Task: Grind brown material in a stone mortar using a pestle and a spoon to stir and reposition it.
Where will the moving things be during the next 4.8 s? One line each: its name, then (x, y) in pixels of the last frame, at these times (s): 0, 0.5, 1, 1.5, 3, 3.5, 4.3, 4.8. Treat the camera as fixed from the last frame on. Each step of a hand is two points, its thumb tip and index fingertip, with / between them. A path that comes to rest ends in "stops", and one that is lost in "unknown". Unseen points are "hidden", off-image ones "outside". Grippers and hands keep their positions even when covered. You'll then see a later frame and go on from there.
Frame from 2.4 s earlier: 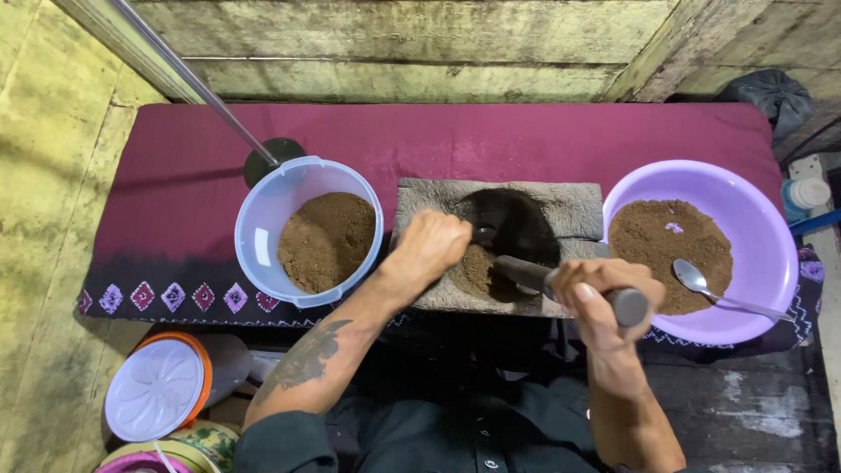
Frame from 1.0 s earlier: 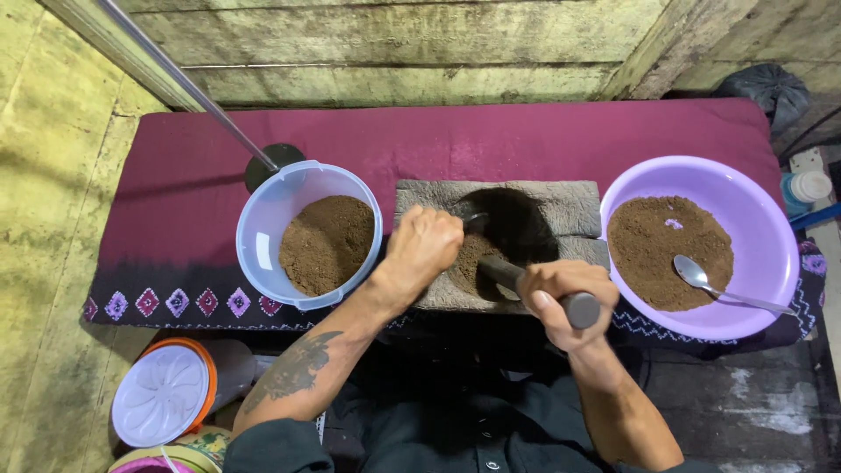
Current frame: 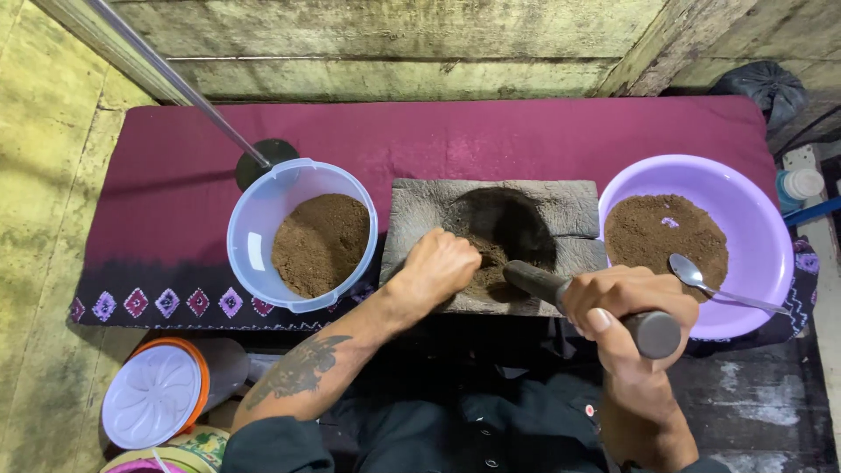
dark pestle: (572, 297) (541, 286) (531, 280) (564, 299) (483, 287) (546, 301) (566, 288) (529, 280)
small metal spoon: (461, 228) (459, 232) (459, 236) (473, 254) (469, 236) (469, 228) (470, 243) (453, 244)
left hand: (467, 258)/(460, 271) (444, 236)/(437, 250) (438, 240)/(434, 257) (455, 245)/(447, 263) (444, 224)/(442, 239) (429, 232)/(435, 246) (449, 239)/(445, 258) (431, 243)/(421, 253)
right hand: (585, 310)/(596, 340) (547, 292)/(557, 318) (533, 289)/(543, 313) (574, 315)/(587, 343) (460, 316)/(485, 338) (574, 319)/(590, 340) (589, 302)/(594, 323) (524, 285)/(538, 313)

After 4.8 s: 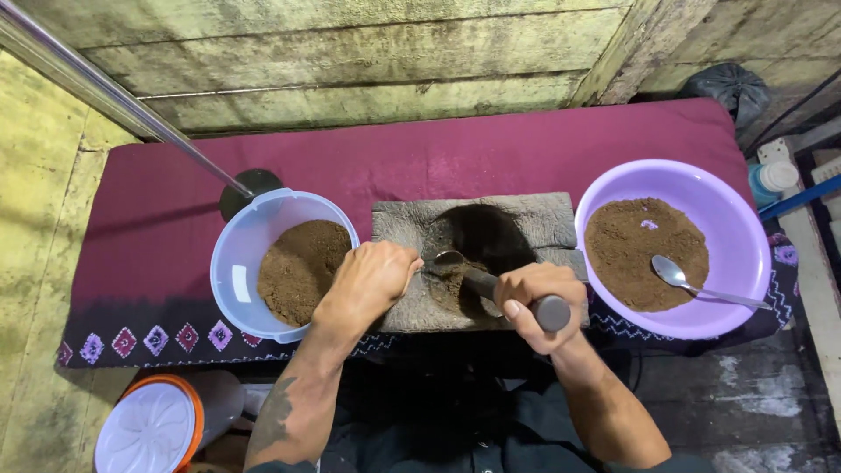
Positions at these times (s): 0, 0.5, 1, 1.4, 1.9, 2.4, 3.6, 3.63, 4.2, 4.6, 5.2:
dark pestle: (507, 293) (520, 324) (530, 320) (520, 295) (564, 304) (535, 296) (491, 296) (489, 297) (502, 312) (497, 312) (491, 310)
small metal spoon: (436, 260) (457, 268) (447, 266) (438, 264) (457, 275) (444, 279) (448, 261) (448, 261) hidden hidden hidden
left hand: (414, 261)/(405, 272) (431, 263)/(426, 276) (430, 261)/(431, 272) (415, 264)/(414, 283) (435, 264)/(429, 282) (426, 266)/(421, 284) (433, 244)/(428, 265) (431, 244)/(426, 265) (456, 245)/(450, 261) (430, 254)/(424, 273) (436, 230)/(431, 239)
right hand: (501, 299)/(519, 325) (533, 345)/(551, 363) (545, 328)/(563, 353) (549, 305)/(550, 329) (602, 322)/(608, 343) (546, 300)/(557, 322) (479, 295)/(501, 324) (479, 296)/(501, 324) (506, 313)/(523, 336) (501, 321)/(518, 341) (487, 327)/(506, 345)

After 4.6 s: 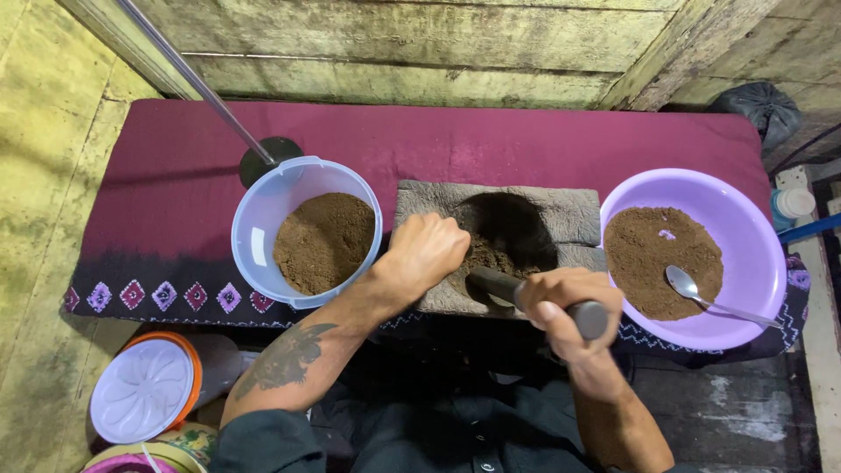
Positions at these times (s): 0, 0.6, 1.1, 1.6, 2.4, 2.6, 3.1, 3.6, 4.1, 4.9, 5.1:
dark pestle: (528, 296) (520, 294) (565, 298) (574, 303) (582, 304) (557, 301) (556, 306) (510, 301) (485, 296) (540, 289) (548, 295)
small metal spoon: hidden hidden (468, 250) (471, 255) (477, 264) (471, 275) (474, 259) (460, 239) (464, 246) (457, 250) (461, 236)
left hand: (452, 237)/(444, 256) (462, 214)/(454, 223) (443, 244)/(439, 257) (462, 250)/(457, 265) (464, 259)/(454, 269) (460, 253)/(448, 265) (447, 256)/(446, 264) (432, 240)/(429, 250) (456, 241)/(434, 249) (430, 252)/(429, 263) (436, 238)/(433, 254)
right hand: (534, 304)/(545, 327) (516, 310)/(530, 330) (570, 322)/(585, 345) (585, 319)/(596, 346) (588, 307)/(595, 341) (552, 298)/(562, 328) (560, 313)/(578, 339) (497, 325)/(516, 341) (453, 322)/(474, 337) (555, 293)/(558, 316) (568, 293)/(568, 320)

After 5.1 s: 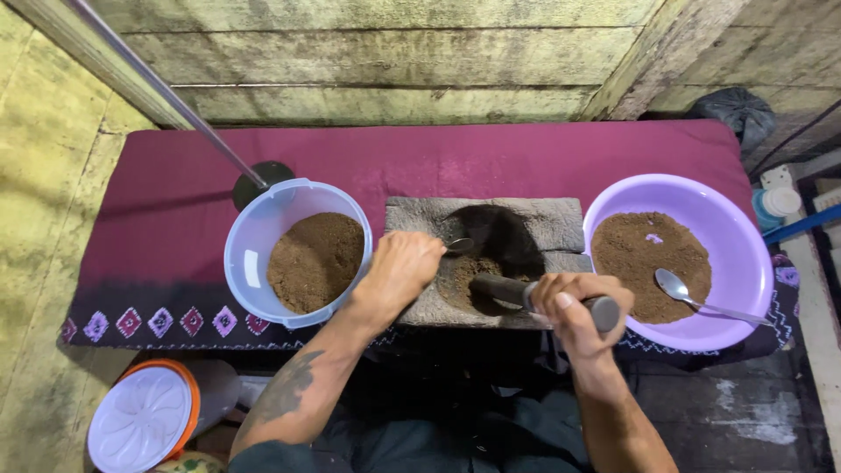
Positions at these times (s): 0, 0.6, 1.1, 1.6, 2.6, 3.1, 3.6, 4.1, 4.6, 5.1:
dark pestle: (536, 297) (534, 277) (565, 304) (552, 286) (547, 311) (544, 305) (519, 295) (553, 323) (538, 302) (514, 304)
small metal spoon: (453, 246) (448, 262) (474, 269) (455, 290) (472, 266) (459, 248) (452, 242) (463, 272) (460, 249) (452, 255)
left hand: (429, 249)/(427, 265) (422, 258)/(421, 278) (456, 260)/(453, 278) (436, 279)/(428, 292) (456, 267)/(451, 282) (438, 259)/(437, 270) (419, 251)/(424, 255) (456, 271)/(427, 276) (437, 250)/(434, 265) (427, 259)/(424, 272)
right hand: (555, 294)/(558, 322) (554, 274)/(554, 300) (581, 307)/(584, 342) (574, 291)/(573, 315) (561, 330)/(565, 361) (550, 323)/(557, 348) (515, 310)/(527, 333) (565, 360)/(587, 374) (546, 307)/(554, 334) (506, 319)/(518, 343)

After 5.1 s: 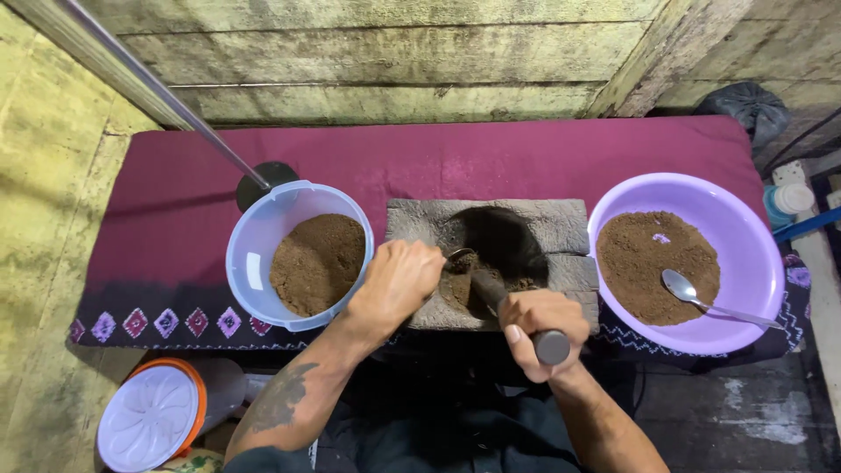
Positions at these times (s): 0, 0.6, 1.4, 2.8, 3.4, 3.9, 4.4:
dark pestle: (513, 310) (524, 321) (548, 313) (570, 320) (526, 312) (506, 309) (539, 331)
small metal spoon: (452, 258) (463, 272) (466, 263) hidden (454, 249) (455, 265) (469, 265)
left hand: (427, 261)/(424, 274) (433, 265)/(433, 276) (450, 260)/(443, 267) (456, 258)/(450, 275) (433, 254)/(433, 267) (432, 266)/(428, 278) (445, 263)/(443, 274)
right hand: (504, 325)/(517, 349) (527, 336)/(555, 356) (550, 340)/(565, 364) (597, 330)/(599, 359) (529, 318)/(537, 345) (499, 314)/(510, 343) (566, 349)/(578, 372)

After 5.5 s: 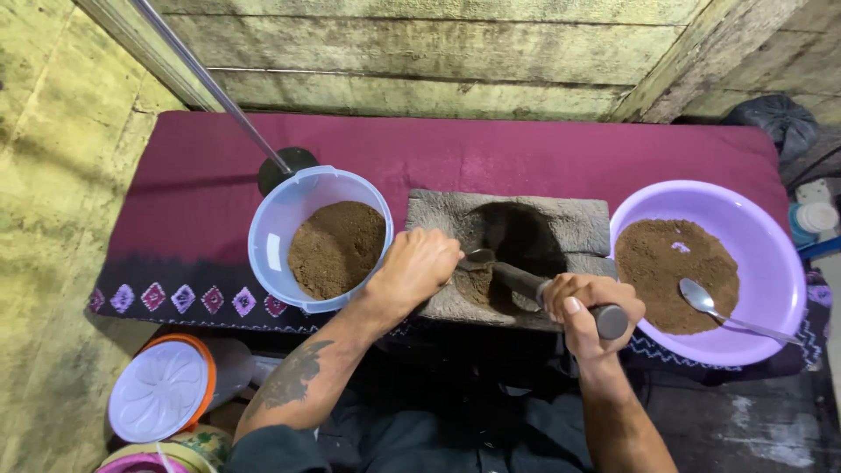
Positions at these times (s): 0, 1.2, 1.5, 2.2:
dark pestle: (552, 294) (591, 297) (548, 300) (553, 287)
left hand: (445, 252)/(442, 263) (466, 258)/(458, 265) (463, 248)/(457, 257) (452, 256)/(445, 271)
right hand: (563, 297)/(566, 325) (611, 304)/(616, 337) (544, 312)/(552, 336) (555, 288)/(562, 317)

